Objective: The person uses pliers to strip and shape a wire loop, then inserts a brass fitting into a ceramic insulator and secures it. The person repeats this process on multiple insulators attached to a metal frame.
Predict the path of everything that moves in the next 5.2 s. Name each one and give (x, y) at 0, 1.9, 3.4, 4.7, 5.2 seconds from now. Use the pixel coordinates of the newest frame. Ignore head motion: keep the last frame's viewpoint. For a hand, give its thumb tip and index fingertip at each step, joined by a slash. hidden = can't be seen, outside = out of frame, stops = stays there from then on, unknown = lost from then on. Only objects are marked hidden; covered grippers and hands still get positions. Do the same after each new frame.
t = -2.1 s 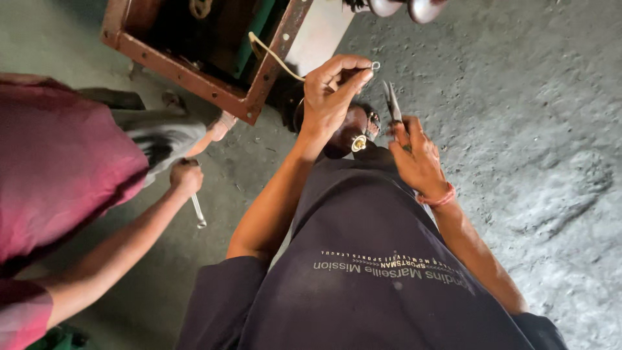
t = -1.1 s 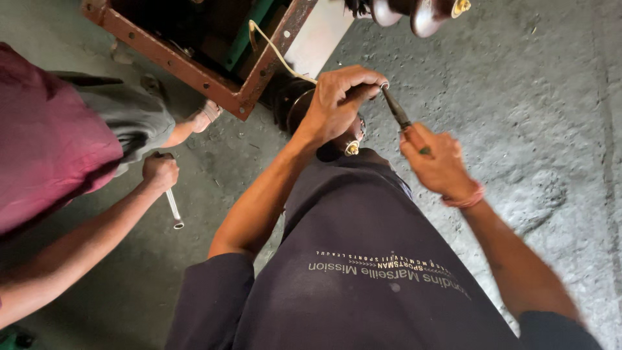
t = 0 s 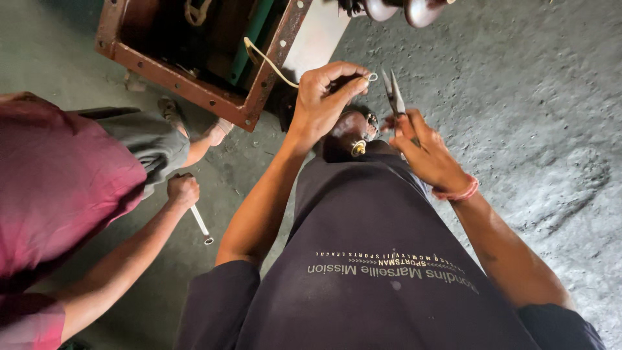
needle-nose pliers: (398, 105) (349, 190) hidden hidden hidden
brass terminal rod: (359, 149) (359, 149) (359, 149) (354, 155) (360, 217)
cream sleeved wire with looped end: (284, 77) hidden (266, 158) stops
right hand: (395, 137)/(395, 124) (342, 204)/(352, 197) (326, 155)/(332, 150) (369, 204)/(371, 197) (377, 202)/(365, 212)

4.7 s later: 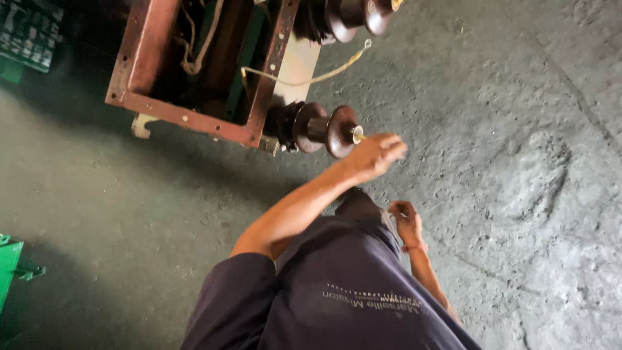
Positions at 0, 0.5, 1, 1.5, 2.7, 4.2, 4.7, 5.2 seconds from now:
brass terminal rod: (365, 138) (393, 180) (372, 170) (360, 161) (368, 151) (344, 151) (361, 155) (357, 148)
left hand: (399, 157)/(399, 152) (369, 153)/(379, 149) (340, 160)/(345, 156) (332, 160)/(336, 156) (336, 154)/(340, 152) (326, 152)/(323, 149) (336, 153)/(334, 151) (336, 151)/(334, 150)
right hand: (394, 204)/(393, 199) (403, 174)/(394, 195) (374, 171)/(377, 174) (377, 158)/(381, 159) (377, 147)/(377, 150) (349, 155)/(351, 154) (362, 150)/(372, 161) (361, 147)/(370, 150)

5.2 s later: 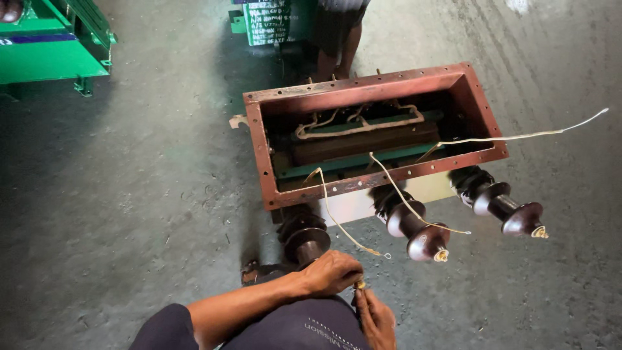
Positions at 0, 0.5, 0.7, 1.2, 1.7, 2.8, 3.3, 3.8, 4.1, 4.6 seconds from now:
brass terminal rod: (363, 294) (395, 298) (385, 285) (373, 227) (369, 228) (366, 238) (364, 239) (374, 292) (374, 295) (385, 291)
cream sleeved wire with looped end: (339, 226) (339, 226) (335, 230) (329, 192) (343, 183) (350, 187) (347, 192) (360, 207) (365, 207) (366, 210)
left hand: (359, 279)/(358, 275) (360, 263)/(360, 260) (358, 243)/(362, 245) (344, 206)/(350, 207) (361, 195)/(365, 191) (391, 209)/(391, 219) (385, 215)/(389, 220) (400, 246)/(404, 248) (393, 263)/(399, 263) (398, 266)/(406, 267)
right hand: (359, 294)/(357, 302) (381, 284)/(381, 296) (400, 266)/(385, 257) (357, 221)/(356, 208) (375, 213)/(361, 209) (376, 221)/(361, 219) (373, 222)/(361, 222) (389, 277)/(370, 270) (379, 300)/(368, 296) (385, 288)/(386, 287)

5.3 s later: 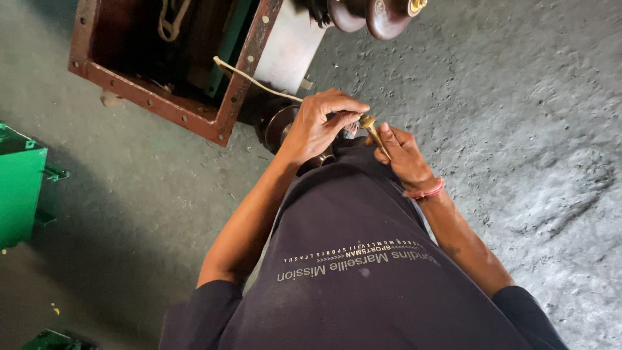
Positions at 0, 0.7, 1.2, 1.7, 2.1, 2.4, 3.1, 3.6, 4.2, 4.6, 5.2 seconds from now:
brass terminal rod: (376, 137) (371, 136) (369, 161) (375, 138) (375, 147) (391, 161) (392, 169) (387, 157) (385, 158) (384, 153) (386, 161)
cream sleeved wire with looped end: (277, 92) (270, 93) (261, 120) (252, 114) (255, 115) (271, 121) (305, 96) (305, 94) (306, 103) (310, 101) (333, 112)
left hand: (359, 116)/(365, 108) (356, 112)/(362, 96) (351, 120)/(355, 112) (357, 103)/(361, 95) (367, 111)/(371, 105) (380, 121)/(384, 115) (388, 128)/(398, 128) (388, 126)/(392, 122) (391, 135)/(393, 132) (396, 131)/(393, 128) (412, 154)/(409, 148)
right hand: (384, 126)/(368, 146) (376, 132)/(364, 140) (371, 125)/(358, 141) (401, 127)/(388, 139) (403, 145)/(393, 156) (413, 162)/(398, 169) (409, 180)/(390, 196) (401, 163)/(388, 187) (397, 162)/(386, 189) (379, 160)/(372, 167) (370, 159)/(379, 151)

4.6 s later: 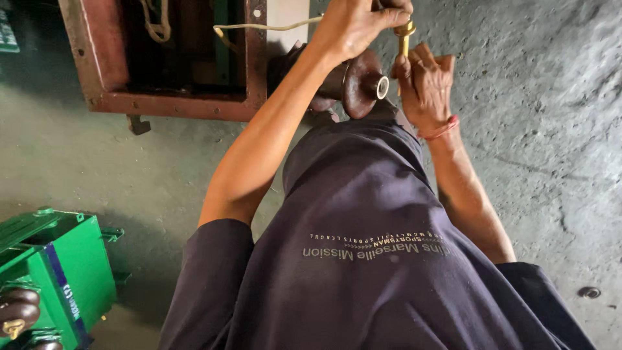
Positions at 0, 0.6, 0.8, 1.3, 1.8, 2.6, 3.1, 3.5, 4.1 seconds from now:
brass terminal rod: (403, 49) (412, 65) (397, 64) (315, 142) stops
brass terminal rod: hidden hidden hidden hidden outside (453, 21) (460, 11) (456, 26) (390, 18)
cream sleeved wire with looped end: (294, 25) (327, 30) (312, 29) (252, 130) stops
left hand: (410, 14)/(405, 14) (442, 38)/(436, 32) (429, 32)/(419, 27) outside outside outside outside outside (364, 10)/(364, 9)
right hand: (399, 60)/(396, 76) (393, 74)/(403, 61) (391, 84)/(401, 69) (437, 69)/(447, 61) (462, 25)/(472, 13) (470, 12)/(471, 16) (486, 1)/(476, 3) (474, 18)/(473, 17) (430, 9)/(433, 14)

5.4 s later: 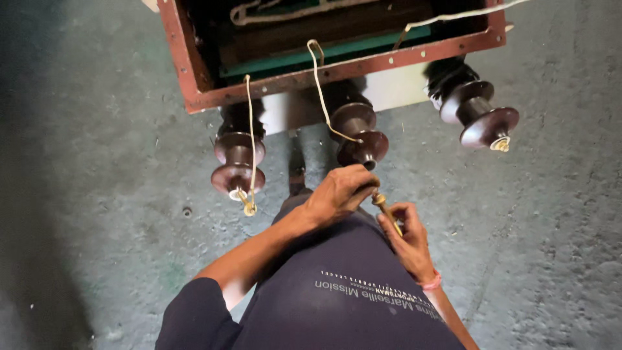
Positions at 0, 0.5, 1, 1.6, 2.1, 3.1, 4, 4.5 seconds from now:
brass terminal rod: (388, 214) (361, 130) (323, 97) (317, 117) (318, 118) (318, 117) (337, 163) (337, 151)
cream sleeved wire with looped end: (324, 107) (299, 106) (247, 67) (249, 53) (254, 45) (252, 49) (242, 85) (266, 74)
left hand: (373, 189)/(374, 184) (297, 107)/(299, 100) (293, 88)/(300, 83) (315, 82)/(324, 76) (318, 79)/(326, 73) (317, 80)/(323, 79) (322, 121)/(331, 120) (328, 124)/(336, 122)
right hand: (383, 216)/(385, 215) (351, 136)/(345, 131) (317, 96)/(308, 99) (319, 100)/(309, 105) (320, 100)/(309, 101) (321, 96)/(305, 106) (339, 166)/(334, 166) (332, 150)/(344, 147)

